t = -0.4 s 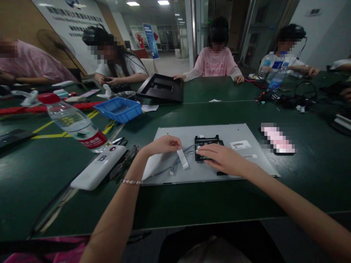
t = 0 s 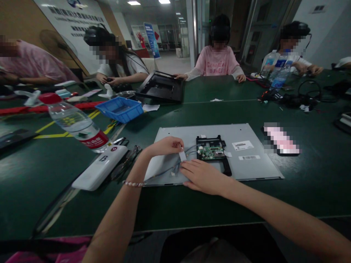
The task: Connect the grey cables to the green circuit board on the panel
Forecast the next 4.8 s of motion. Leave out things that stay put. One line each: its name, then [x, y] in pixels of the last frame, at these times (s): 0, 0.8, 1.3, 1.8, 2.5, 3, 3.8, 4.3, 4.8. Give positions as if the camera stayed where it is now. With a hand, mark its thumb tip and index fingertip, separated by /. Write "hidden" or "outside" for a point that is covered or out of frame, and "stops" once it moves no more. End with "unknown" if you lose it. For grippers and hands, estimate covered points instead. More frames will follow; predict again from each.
left hand: [184, 151]/[183, 151] [183, 157]/[182, 156] [184, 157]/[183, 155] [182, 154]/[183, 155] [183, 156]/[183, 154] [183, 153]/[181, 154] [183, 149]/[181, 147] [185, 148]/[187, 141] [184, 151]/[187, 149]
right hand: [183, 185]/[179, 173] [184, 186]/[178, 172] [184, 186]/[178, 174] [186, 183]/[180, 175] [185, 183]/[180, 173] [185, 182]/[182, 176] [187, 183]/[189, 183] [231, 144]/[227, 141] [233, 152]/[231, 153]

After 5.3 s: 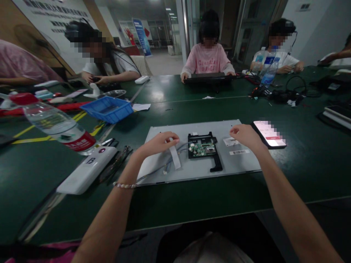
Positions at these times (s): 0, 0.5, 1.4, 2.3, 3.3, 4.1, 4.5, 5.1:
long white tape strip: [175, 157] [175, 154] [170, 146] [168, 143] stops
small white tape piece: [195, 134] [195, 134] [220, 130] [220, 129] [194, 132] hidden hidden hidden
left hand: [178, 142]/[179, 142] [174, 145]/[175, 147] [171, 135]/[174, 132] [202, 156]/[194, 131] stops
right hand: [232, 135]/[230, 135] [200, 135]/[197, 133] [221, 131]/[218, 131] [223, 131]/[221, 132] [196, 136]/[194, 138] [204, 136]/[199, 133] [232, 138]/[228, 134] [232, 145]/[228, 143]

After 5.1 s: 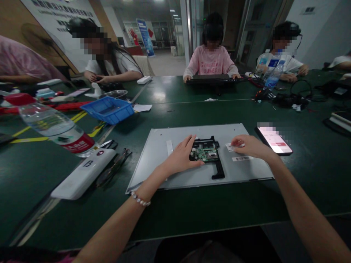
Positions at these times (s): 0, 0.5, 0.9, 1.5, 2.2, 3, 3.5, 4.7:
long white tape strip: [169, 147] [169, 147] [169, 147] [169, 147] [169, 147] [171, 150] [175, 159] [174, 154]
small white tape piece: [230, 147] [226, 149] [221, 153] stops
right hand: [236, 150]/[232, 148] [229, 148]/[226, 149] [221, 151]/[219, 152] [220, 152]/[219, 154] [220, 148]/[218, 146] [220, 147]/[216, 149] [219, 148]/[214, 148] [179, 174]/[175, 170]

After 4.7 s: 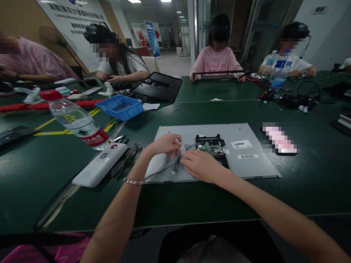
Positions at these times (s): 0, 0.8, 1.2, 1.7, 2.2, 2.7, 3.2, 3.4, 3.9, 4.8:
long white tape strip: [182, 149] [185, 153] [185, 153] [185, 153] [185, 154] stops
left hand: [183, 147]/[181, 146] [187, 154]/[187, 152] [186, 156]/[186, 151] [185, 157]/[186, 151] [182, 151]/[185, 151] [186, 155]/[185, 150] stops
right hand: [187, 167]/[183, 164] [188, 168]/[185, 167] [188, 167]/[186, 167] [190, 166]/[188, 166] [191, 168]/[192, 170] stops

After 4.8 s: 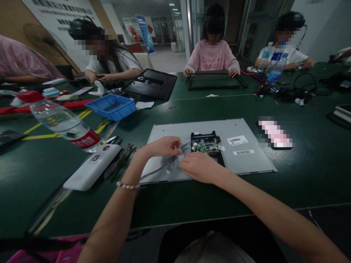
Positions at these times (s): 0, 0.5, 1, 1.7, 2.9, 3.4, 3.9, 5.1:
long white tape strip: [180, 156] [180, 156] [179, 154] [179, 151] [170, 146] stops
small white tape piece: hidden hidden hidden hidden hidden hidden [194, 133] [214, 127]
left hand: [181, 154]/[178, 150] [182, 154]/[179, 149] [180, 153]/[178, 149] [177, 144]/[178, 145] [174, 135]/[177, 129] [199, 152]/[201, 142] [198, 154]/[202, 145] [196, 152]/[204, 143]
right hand: [184, 168]/[185, 171] [184, 169]/[185, 171] [183, 167]/[180, 166] [184, 167]/[182, 168] [228, 144]/[227, 146] [224, 132]/[222, 129] [196, 134]/[195, 136] [217, 130]/[213, 129]

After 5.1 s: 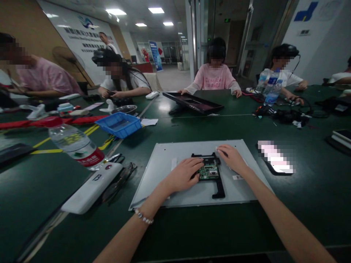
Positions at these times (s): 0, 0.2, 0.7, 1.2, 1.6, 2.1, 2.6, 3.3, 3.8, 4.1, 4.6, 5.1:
small white tape piece: [217, 149] [216, 148] [216, 146] [216, 148] [216, 149] [216, 149] [217, 149] [217, 150] [212, 150] [209, 151] [204, 153] [199, 155]
left hand: [199, 176]/[207, 166] [197, 175]/[205, 165] [196, 175]/[205, 163] [197, 175]/[205, 165] [201, 152]/[204, 145] [201, 165]/[200, 149] [206, 178]/[202, 154] [207, 179]/[201, 154] [207, 178]/[198, 153] stops
right hand: [220, 152]/[216, 150] [219, 151]/[215, 150] [219, 149]/[214, 149] [219, 151]/[215, 149] [219, 151]/[216, 149] [219, 151]/[215, 148] [220, 153]/[217, 149] [220, 152]/[217, 150] [214, 151]/[210, 151] [202, 155]/[201, 157] [201, 156]/[200, 159] [235, 156]/[231, 153]

